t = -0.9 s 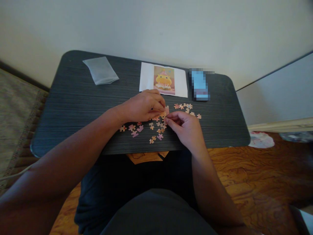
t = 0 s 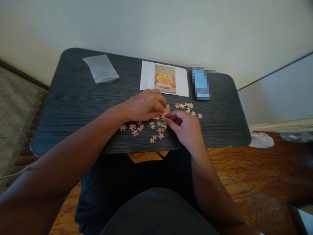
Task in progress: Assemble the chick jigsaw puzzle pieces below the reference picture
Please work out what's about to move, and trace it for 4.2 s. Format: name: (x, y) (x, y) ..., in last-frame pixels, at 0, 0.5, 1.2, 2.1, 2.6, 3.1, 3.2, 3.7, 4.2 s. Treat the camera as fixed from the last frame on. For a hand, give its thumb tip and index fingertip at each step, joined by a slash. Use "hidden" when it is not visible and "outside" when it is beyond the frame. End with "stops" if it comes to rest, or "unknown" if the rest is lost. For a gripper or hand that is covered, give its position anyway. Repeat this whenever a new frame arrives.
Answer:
orange-pink jigsaw piece: (163, 116) (166, 115) (194, 122) hidden hidden (195, 122) stops
left hand: (161, 113)/(165, 118) (161, 113)/(165, 118) (151, 99)/(151, 101) (142, 98)/(142, 98) (140, 103)/(138, 102) (140, 103)/(137, 101) (139, 102)/(136, 100) (140, 99)/(136, 97) (138, 99)/(134, 98)
right hand: (165, 119)/(164, 119) (168, 119)/(168, 119) (197, 123)/(195, 121) (182, 124)/(179, 125) (183, 123)/(181, 124) (163, 132)/(162, 133) (163, 133)/(162, 133) (159, 142)/(157, 136) (159, 142)/(155, 132)

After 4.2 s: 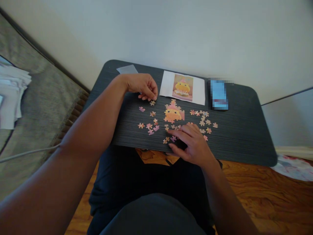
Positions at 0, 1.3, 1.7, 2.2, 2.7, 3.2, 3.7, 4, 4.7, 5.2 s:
pink jigsaw piece: (192, 112) (192, 112) (192, 112) (192, 112) (192, 112) (192, 112) (184, 118) (180, 122) (176, 122) (176, 122)
right hand: (170, 144)/(167, 134) (154, 125)/(156, 125) (156, 128)/(154, 128) (148, 126)/(150, 127) (200, 121)/(196, 121) (191, 113)/(192, 113) (187, 120)/(188, 120) (182, 124)/(183, 123) (178, 123)/(180, 124) (178, 124)/(181, 125)

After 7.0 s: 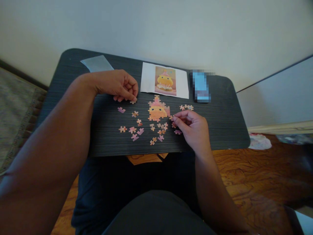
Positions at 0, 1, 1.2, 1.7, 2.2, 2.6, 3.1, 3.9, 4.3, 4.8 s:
pink jigsaw piece: (172, 118) (168, 119) (168, 119) (172, 106) (168, 105) (168, 105) (177, 111) (182, 107) stops
right hand: (172, 118)/(174, 119) (169, 119)/(172, 117) (169, 119)/(172, 116) (173, 105)/(175, 101) (168, 104)/(171, 97) (167, 104)/(171, 95) (176, 109)/(176, 106) (189, 103)/(188, 100) (190, 105)/(188, 104) (196, 104)/(193, 105)

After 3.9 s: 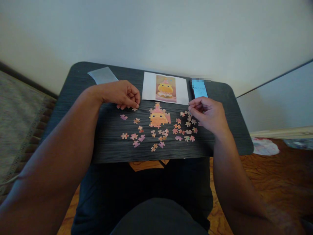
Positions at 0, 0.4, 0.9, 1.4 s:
right hand: (189, 110)/(188, 106) (191, 111)/(189, 111) (196, 111)/(193, 111) (193, 115)/(190, 111)

